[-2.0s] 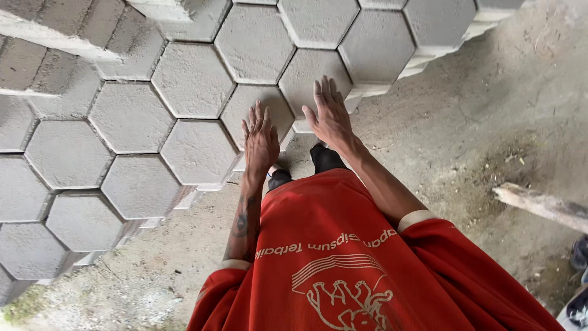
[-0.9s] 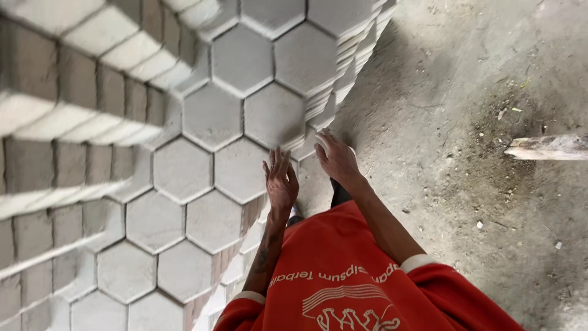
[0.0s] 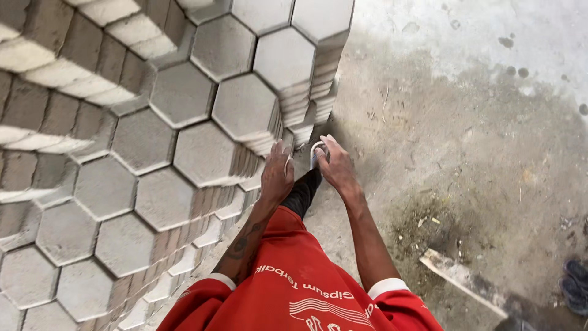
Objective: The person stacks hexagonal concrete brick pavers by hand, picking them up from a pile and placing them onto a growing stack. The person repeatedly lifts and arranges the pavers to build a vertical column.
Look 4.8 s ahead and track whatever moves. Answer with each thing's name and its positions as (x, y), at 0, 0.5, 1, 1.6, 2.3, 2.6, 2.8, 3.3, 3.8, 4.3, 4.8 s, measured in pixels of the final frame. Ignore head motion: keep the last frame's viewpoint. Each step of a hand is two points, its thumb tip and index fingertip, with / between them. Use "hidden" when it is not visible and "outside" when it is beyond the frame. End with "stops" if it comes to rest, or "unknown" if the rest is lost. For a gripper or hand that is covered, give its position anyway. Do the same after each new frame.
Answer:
hexagonal concrete paver: (322, 15) (322, 15) (317, 7) (315, 26) (333, 19) (334, 11) outside outside outside outside (272, 3)
left hand: (291, 160)/(291, 147) (316, 68)/(294, 58) (324, 10)/(305, 23) (335, 14)/(326, 40) (337, 15)/(320, 35) (343, 5)/(324, 25) outside/(291, 2) outside outside outside (326, 21)/(321, 46)
right hand: (317, 150)/(320, 137) (343, 17)/(340, 11) outside outside outside outside outside outside outside outside outside/(319, 3)

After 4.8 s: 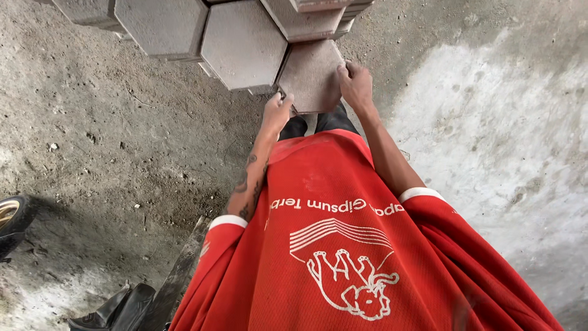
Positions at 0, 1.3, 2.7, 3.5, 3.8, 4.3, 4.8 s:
hexagonal concrete paver: (311, 76) outside outside outside stops
hexagonal concrete paver: hidden (311, 85) (311, 85) (311, 85) (305, 79) (308, 95) (311, 100)
left hand: (292, 95)/(280, 94) (289, 26)/(275, 5) outside (303, 82)/(300, 84) (288, 94)/(275, 92) (298, 109)/(289, 120) (293, 109)/(280, 94)
right hand: (341, 67)/(341, 73) outside outside (342, 54)/(354, 42) (325, 69)/(331, 73) (331, 95)/(336, 85) (330, 97)/(336, 90)

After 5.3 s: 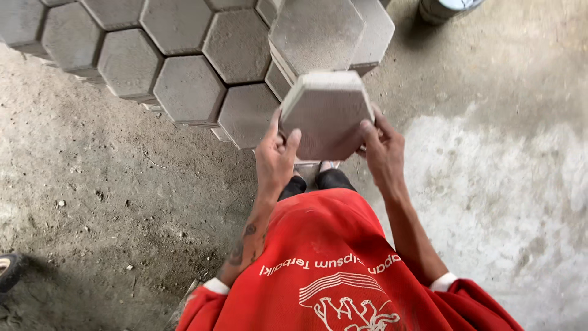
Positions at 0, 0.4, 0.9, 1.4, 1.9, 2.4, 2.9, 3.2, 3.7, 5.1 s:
hexagonal concrete paver: (326, 116) (327, 50) (332, 13) (325, 50) (325, 50) (325, 50) (325, 50) (325, 50) hidden hidden
hexagonal concrete paver: (306, 134) (306, 134) (306, 134) (306, 134) (303, 143) (303, 153) (326, 173) (340, 129) (333, 41) (334, 49)
left hand: (295, 131)/(279, 113) (293, 59)/(271, 48) (322, 83)/(278, 16) (314, 84)/(276, 55) (294, 162)/(283, 160) (289, 165)/(280, 161) (304, 179)/(292, 168) (299, 148)/(285, 123) (288, 47)/(265, 27) (308, 133)/(282, 113)
right hand: (367, 122)/(373, 103) (361, 37)/(362, 45) (338, 82)/(374, 9) (338, 73)/(374, 37) (317, 142)/(322, 145) (316, 149)/(321, 139) (347, 179)/(356, 163) (379, 145)/(395, 113) (383, 37)/(384, 46) (373, 107)/(387, 83)

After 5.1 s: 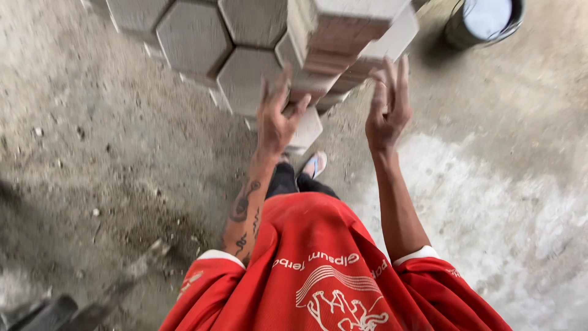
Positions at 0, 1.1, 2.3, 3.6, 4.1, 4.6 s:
hexagonal concrete paver: (305, 129) (297, 132) (370, 35) outside outside hidden
left hand: (309, 98)/(287, 68) (284, 140)/(271, 130) (308, 44)/outside outside (331, 40)/outside (287, 161)/(285, 158)
right hand: (383, 85)/(404, 60) (310, 134)/(323, 126) (437, 70)/(477, 15) outside (395, 35)/outside (319, 142)/(322, 136)

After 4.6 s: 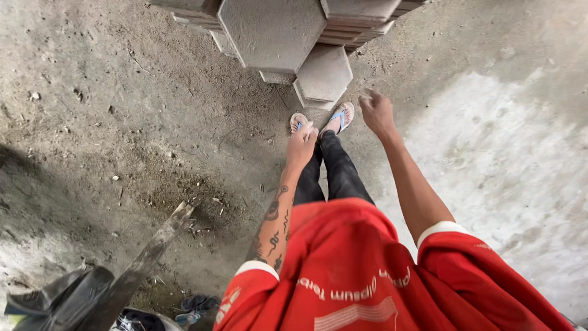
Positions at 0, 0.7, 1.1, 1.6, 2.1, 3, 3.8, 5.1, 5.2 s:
hexagonal concrete paver: (323, 74) (317, 92) (313, 103) (351, 160) hidden hidden hidden hidden hidden
hexagonal concrete paver: (273, 29) (273, 29) (273, 29) (273, 29) (273, 29) (273, 29) (273, 29) (254, 13) (249, 13)
left hand: (317, 130)/(314, 125) (300, 96)/(287, 91) (300, 107)/(288, 96) (325, 178)/(302, 140) unknown
right hand: (360, 100)/(362, 91) (330, 104)/(338, 104) (326, 103)/(338, 98) (395, 173)/(403, 147) unknown

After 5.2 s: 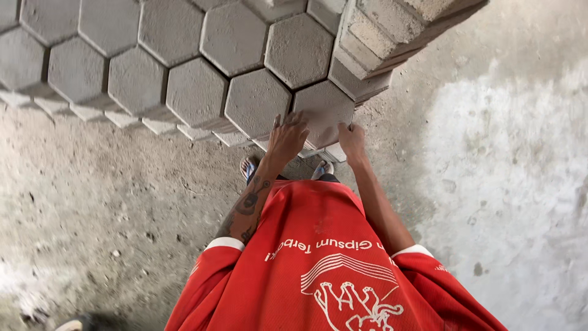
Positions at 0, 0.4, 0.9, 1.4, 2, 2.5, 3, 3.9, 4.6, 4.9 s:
hexagonal concrete paver: (322, 112) (314, 108) (321, 127) (323, 129) (329, 108) (288, 24) (292, 31) (304, 5) (305, 10) (305, 10)
hexagonal concrete paver: hidden hidden (325, 78) (325, 78) (325, 78) (325, 78) (325, 78) (325, 78) (319, 98) (321, 122)
left hand: (309, 130)/(309, 123) (281, 113)/(288, 101) (323, 113)/(325, 95) (324, 106)/(326, 93) (326, 89)/(326, 71) (263, 4)/outside (256, 16)/(257, 16) outside/(264, 4) (301, 94)/(307, 88) (327, 117)/(333, 107)
right hand: (342, 125)/(341, 135) (333, 119)/(340, 124) (317, 138)/(329, 155) (324, 144)/(328, 150) (339, 126)/(346, 133) (303, 19)/(320, 34) (300, 56)/(300, 61) (314, 23)/(309, 33) (333, 112)/(342, 115) (324, 139)/(332, 143)

